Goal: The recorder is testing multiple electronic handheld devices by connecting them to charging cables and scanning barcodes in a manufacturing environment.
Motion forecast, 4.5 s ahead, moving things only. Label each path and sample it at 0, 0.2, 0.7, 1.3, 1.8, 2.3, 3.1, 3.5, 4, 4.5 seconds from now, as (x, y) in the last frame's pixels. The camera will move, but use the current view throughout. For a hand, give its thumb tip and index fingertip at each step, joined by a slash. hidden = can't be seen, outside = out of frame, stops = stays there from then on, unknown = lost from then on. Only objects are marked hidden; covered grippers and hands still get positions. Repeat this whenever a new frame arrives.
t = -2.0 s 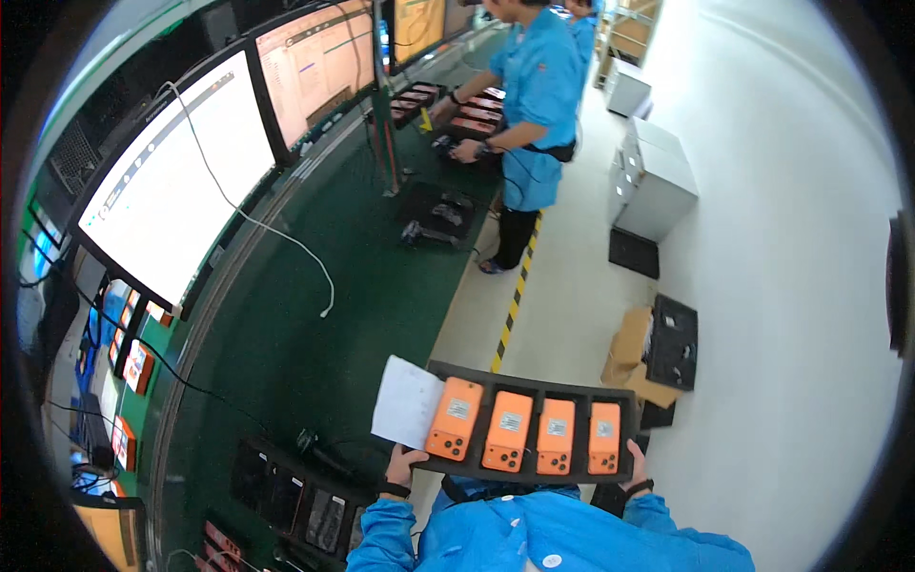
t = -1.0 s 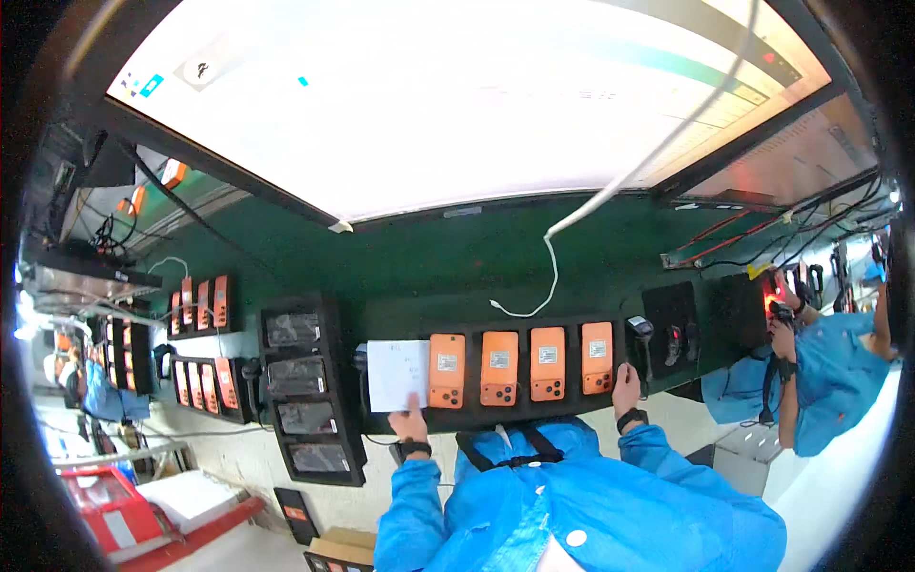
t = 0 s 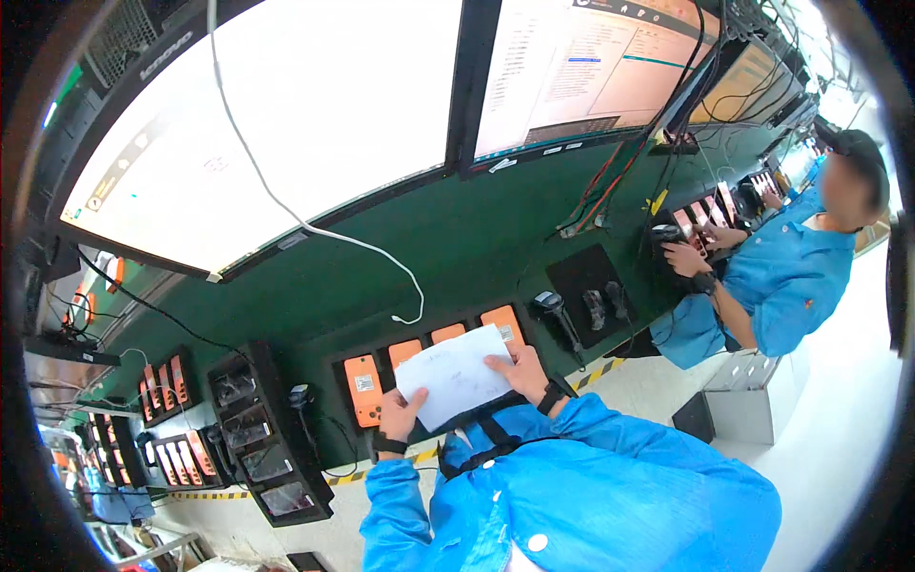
left hand: (422, 390)/(418, 387) (433, 385)/(423, 386) (408, 404)/(399, 395) (438, 535)/(437, 533) (449, 560)/(447, 557) outside/(407, 571) (259, 546)/(261, 544) (180, 475)/(180, 472) (199, 474)/(196, 463) (199, 458)/(198, 448)
right hand: (488, 361)/(489, 355) (504, 355)/(510, 352) (579, 432)/(580, 432) (546, 390)/(544, 391) (489, 429)/(490, 425) (356, 520)/(358, 514) (220, 486)/(213, 472) (226, 476)/(220, 456) (235, 483)/(238, 473) (246, 474)/(252, 471)

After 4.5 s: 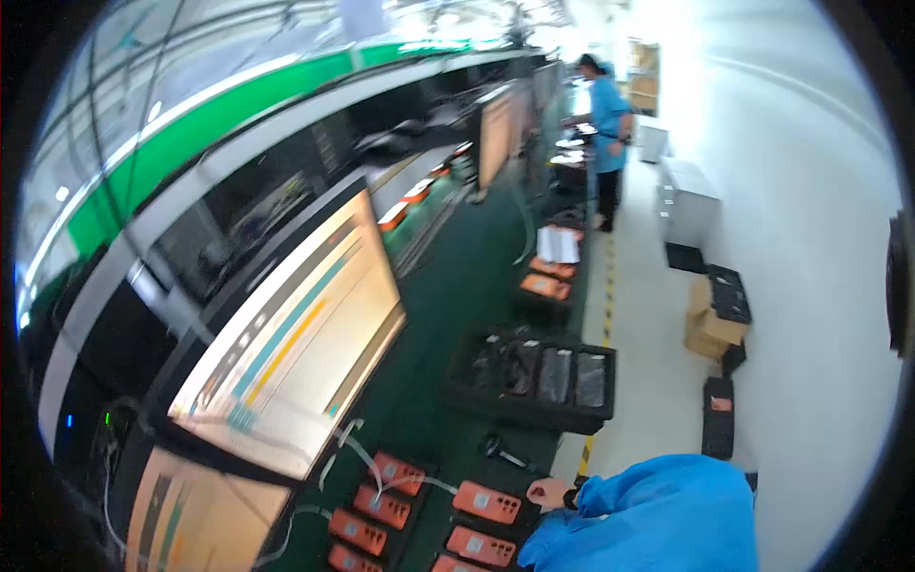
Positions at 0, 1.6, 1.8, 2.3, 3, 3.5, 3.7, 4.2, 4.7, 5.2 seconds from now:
orange phone: (357, 532) (357, 532) (357, 532) (357, 532) (357, 532) (364, 521) (367, 522) (371, 518) (376, 516) (368, 519)
white charging cable: (257, 558) (257, 558) (257, 558) (257, 558) (257, 558) (286, 400) (297, 406) (289, 434) (304, 422) (287, 438)
left hand: outside/(446, 571) outside outside outside outside outside outside outside outside outside
right hand: (531, 498)/(530, 493) (552, 514)/(554, 512) (546, 515)/(549, 513) (527, 522)/(528, 519) (383, 513)/(384, 513) (350, 506)/(351, 488) (348, 512)/(348, 495) (353, 513)/(351, 500) (351, 503)/(348, 495) (340, 501)/(339, 494)

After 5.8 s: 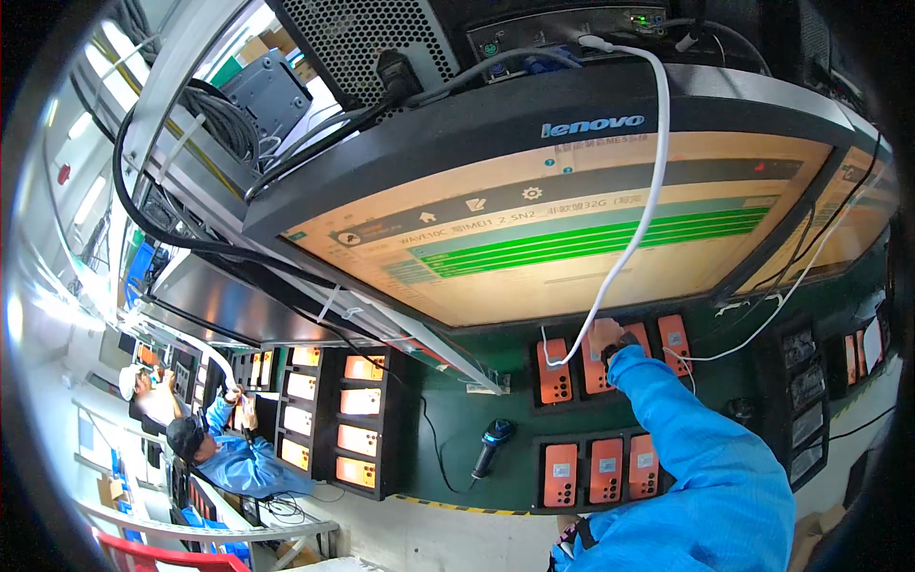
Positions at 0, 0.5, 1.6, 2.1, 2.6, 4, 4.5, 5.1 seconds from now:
white charging cable: (646, 214) (668, 226) (629, 298) (593, 339) (616, 274) (619, 266) (625, 259) (610, 259)
black and blue barcode scanner: (492, 445) (492, 445) (503, 456) (534, 496) (541, 486) (541, 486) (541, 486) (495, 454)
left hand: (532, 567)/(537, 562) outside (513, 467)/(511, 463) (545, 506)/(543, 500) (548, 495)/(543, 492) (549, 497)/(543, 494) (549, 497)/(542, 494) (506, 466)/(494, 455)
right hand: (587, 327)/(594, 328) (587, 332)/(590, 337) (611, 492)/(606, 500) (594, 491)/(605, 475) (596, 492)/(607, 471) (598, 494)/(608, 473) (597, 494)/(608, 474) (561, 484)/(574, 468)

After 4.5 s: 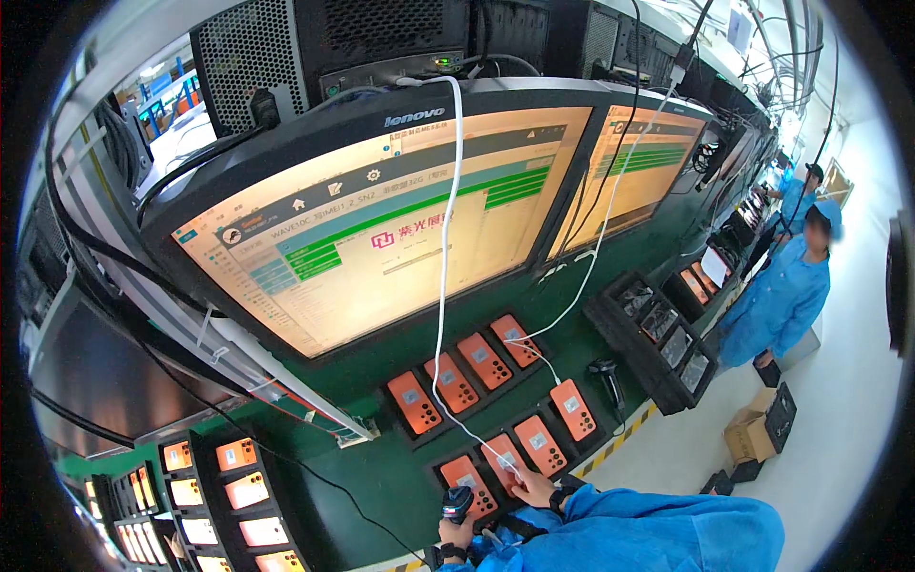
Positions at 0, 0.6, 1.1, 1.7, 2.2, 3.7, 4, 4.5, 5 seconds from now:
orange phone: (467, 485) (467, 485) (468, 491) (488, 498) (462, 474) stops
white charging cable: (445, 265) (433, 270) (444, 290) (373, 322) stops
black and blue barcode scanner: (456, 508) (396, 496) (372, 486) stops
black barcode scanner: (608, 379) (608, 379) (608, 379) (608, 379) (608, 379) (570, 445) (572, 440) (601, 403) (605, 380)
left hand: (470, 514)/(462, 516) (413, 504)/(396, 498) (457, 487)/(437, 475) (482, 496)/(477, 490) (450, 472)/(424, 455) (503, 496)/(500, 490) (510, 489)/(507, 483) (540, 447)/(521, 440) (542, 454)/(535, 442)
right hand: (513, 489)/(512, 468) (474, 496)/(477, 478) (483, 471)/(488, 473) (482, 487)/(480, 482) (559, 401)/(570, 386) (569, 460)/(568, 454) (572, 457)/(572, 453) (593, 413)/(596, 408) (566, 409)/(561, 411)

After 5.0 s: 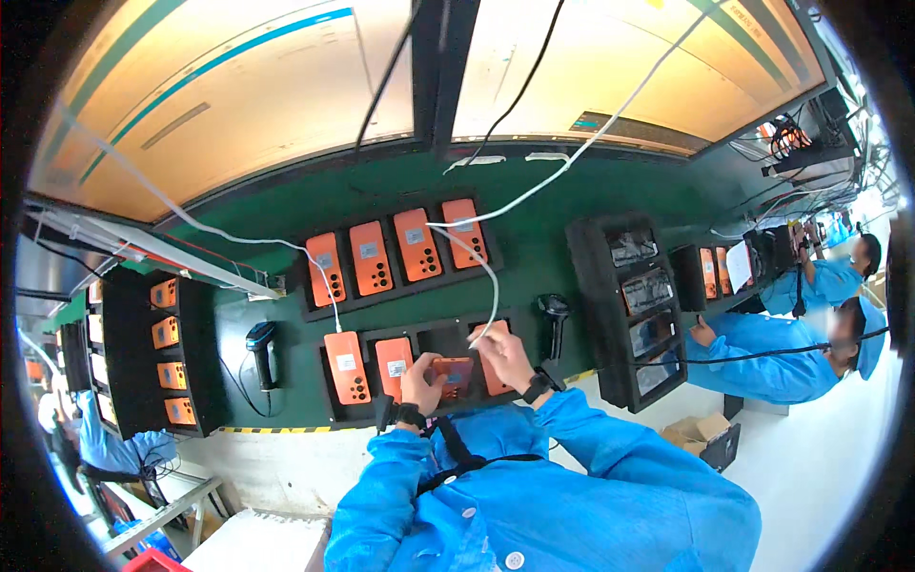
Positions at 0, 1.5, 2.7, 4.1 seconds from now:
black foam tray of four orange phones: (395, 253) (396, 187) (418, 165) (418, 165)
orange phone: (450, 375) (442, 352) (442, 352) hidden
white charging cable: (565, 169) (519, 191) (519, 191) hidden
left hand: (440, 377)/(438, 360) (399, 444)/(395, 437) (547, 459)/(550, 448) (699, 388)/(696, 385)
right hand: (483, 341)/(478, 339) (483, 188)/(496, 178) (533, 510)/(546, 512) (660, 433)/(656, 429)

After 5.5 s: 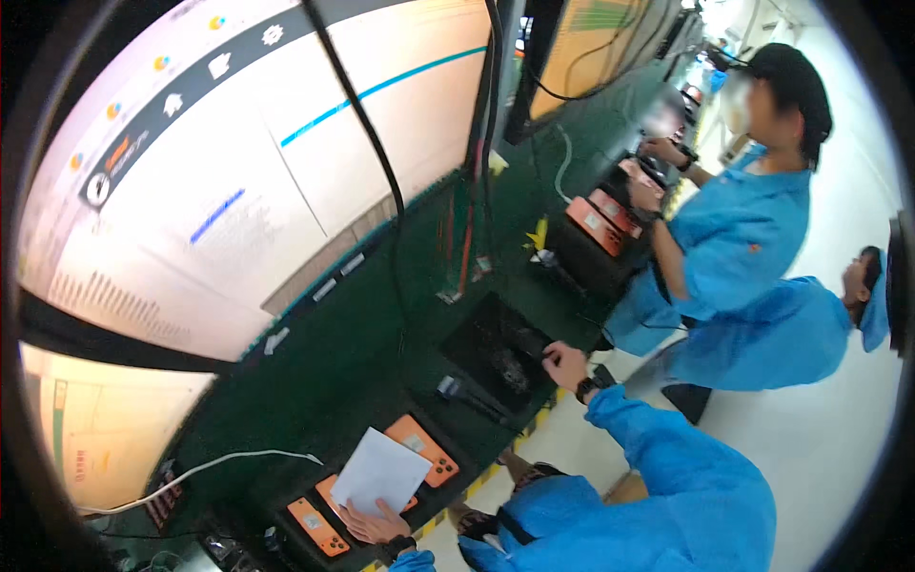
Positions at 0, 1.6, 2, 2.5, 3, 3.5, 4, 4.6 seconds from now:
black computer mouse: (535, 347) (561, 370) (567, 366) (575, 361) (572, 360) (567, 363) (560, 372) (560, 371)

